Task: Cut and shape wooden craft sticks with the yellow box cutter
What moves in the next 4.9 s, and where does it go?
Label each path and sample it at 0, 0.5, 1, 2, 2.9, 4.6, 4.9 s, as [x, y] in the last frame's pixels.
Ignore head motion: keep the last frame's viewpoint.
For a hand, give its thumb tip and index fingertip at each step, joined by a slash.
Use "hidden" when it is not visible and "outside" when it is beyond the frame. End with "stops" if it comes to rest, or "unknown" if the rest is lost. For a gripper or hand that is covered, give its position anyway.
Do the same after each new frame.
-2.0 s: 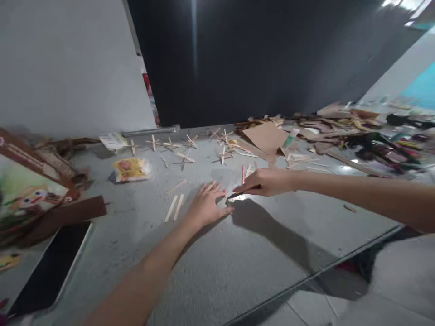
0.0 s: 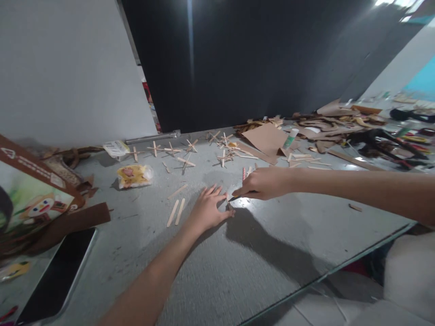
yellow and black box cutter: [241, 196] [242, 196] [242, 198] [242, 200] [235, 197] [227, 199] [230, 197]
right hand: [243, 195]/[233, 199] [244, 197]/[233, 198] [247, 197]/[234, 197] [252, 197]/[234, 198] [237, 193]/[238, 198] [231, 194]/[238, 198] [235, 192]/[238, 196]

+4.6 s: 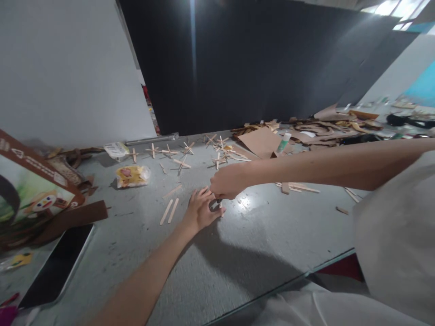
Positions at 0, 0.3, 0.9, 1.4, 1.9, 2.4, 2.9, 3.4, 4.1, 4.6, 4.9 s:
left hand: [224, 209]/[221, 202] [226, 209]/[220, 200] [226, 209]/[220, 198] [226, 207]/[219, 199] [226, 208]/[219, 200] [226, 208]/[221, 200] [227, 207]/[220, 201] [212, 199]/[217, 190] [206, 199]/[213, 190] [226, 160]/[235, 165] [238, 164]/[241, 172]

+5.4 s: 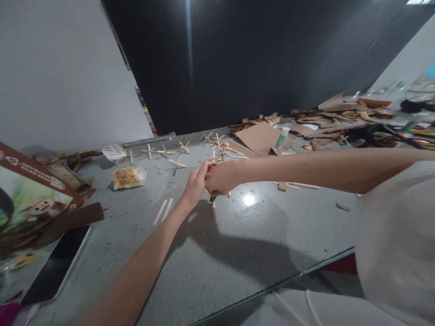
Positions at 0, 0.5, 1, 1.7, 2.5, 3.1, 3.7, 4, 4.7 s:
left hand: [208, 163]/[217, 168] [188, 192]/[195, 186] [189, 192]/[197, 186] stops
right hand: [215, 194]/[222, 195] [213, 198]/[221, 195] [217, 194]/[224, 195] [222, 197]/[226, 198] [218, 193]/[222, 195] [223, 197]/[226, 200] [223, 194]/[229, 200] [225, 196]/[226, 199] [209, 191]/[212, 192]

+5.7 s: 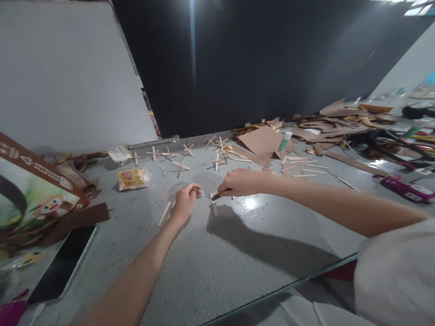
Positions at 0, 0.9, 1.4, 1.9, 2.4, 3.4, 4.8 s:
yellow and black box cutter: [219, 195] [237, 193] [237, 192] [233, 194] stops
wooden craft stick: [214, 205] [221, 199] [222, 181] [214, 176] [216, 175] [217, 174] [212, 177]
left hand: [192, 193]/[200, 190] [209, 215]/[210, 216] [214, 200]/[218, 202] [219, 188]/[217, 183] stops
right hand: [221, 193]/[223, 198] [238, 194]/[229, 194] [238, 196]/[229, 191] [235, 199]/[224, 190] [235, 197]/[226, 188] [235, 198]/[226, 189] [233, 193]/[226, 188]

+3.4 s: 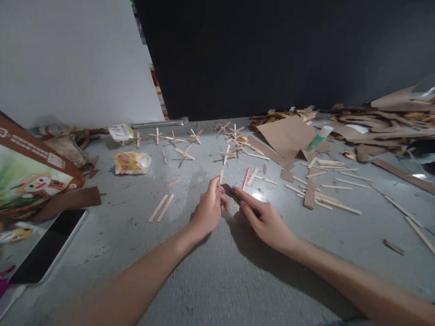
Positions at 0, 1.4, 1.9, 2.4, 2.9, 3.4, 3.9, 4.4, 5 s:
yellow and black box cutter: [241, 199] [240, 196] [240, 199] [249, 189] [249, 192] [252, 188] [243, 197] [244, 196] [243, 201]
wooden craft stick: [221, 182] [216, 183] [219, 184] [217, 180] [235, 204] [234, 196] [222, 179] [222, 179] [226, 182]
left hand: [223, 186]/[226, 181] [224, 184]/[224, 181] [223, 189]/[227, 183] [223, 182]/[223, 181] [237, 206]/[236, 218] [235, 196]/[234, 208] [225, 186]/[224, 196] [225, 187]/[224, 197] [223, 191]/[227, 197]
right hand: [241, 204]/[231, 189] [240, 199]/[231, 188] [238, 199]/[230, 189] [246, 192]/[241, 192] [235, 199]/[241, 200] [243, 193]/[247, 200] [241, 202]/[233, 192] [241, 200]/[233, 191] [242, 205]/[234, 191]

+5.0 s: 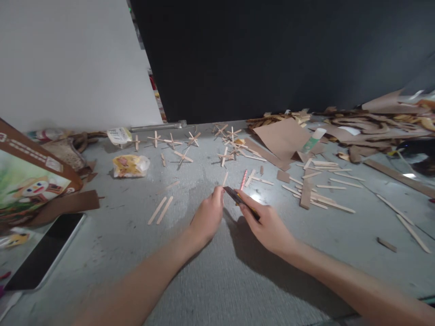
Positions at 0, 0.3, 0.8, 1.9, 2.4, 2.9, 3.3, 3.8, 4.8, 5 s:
wooden craft stick: [224, 184] [222, 182] [223, 183] [223, 183] [222, 183] [221, 181] [222, 184] [222, 184] [235, 204] [234, 204]
left hand: [221, 193]/[225, 199] [223, 189]/[224, 199] [220, 197]/[223, 197] [224, 186]/[224, 200] [225, 185]/[223, 199] [224, 186]/[225, 197] [224, 190]/[223, 202] [226, 189]/[223, 203] [236, 211]/[237, 208] [235, 210]/[238, 208]
right hand: [240, 206]/[232, 192] [241, 204]/[233, 190] [240, 206]/[231, 193] [239, 200]/[231, 192] [239, 199]/[229, 193] [240, 199]/[234, 189] [241, 201]/[233, 191] [239, 201]/[231, 194] [236, 202]/[246, 207] [237, 204]/[246, 208]

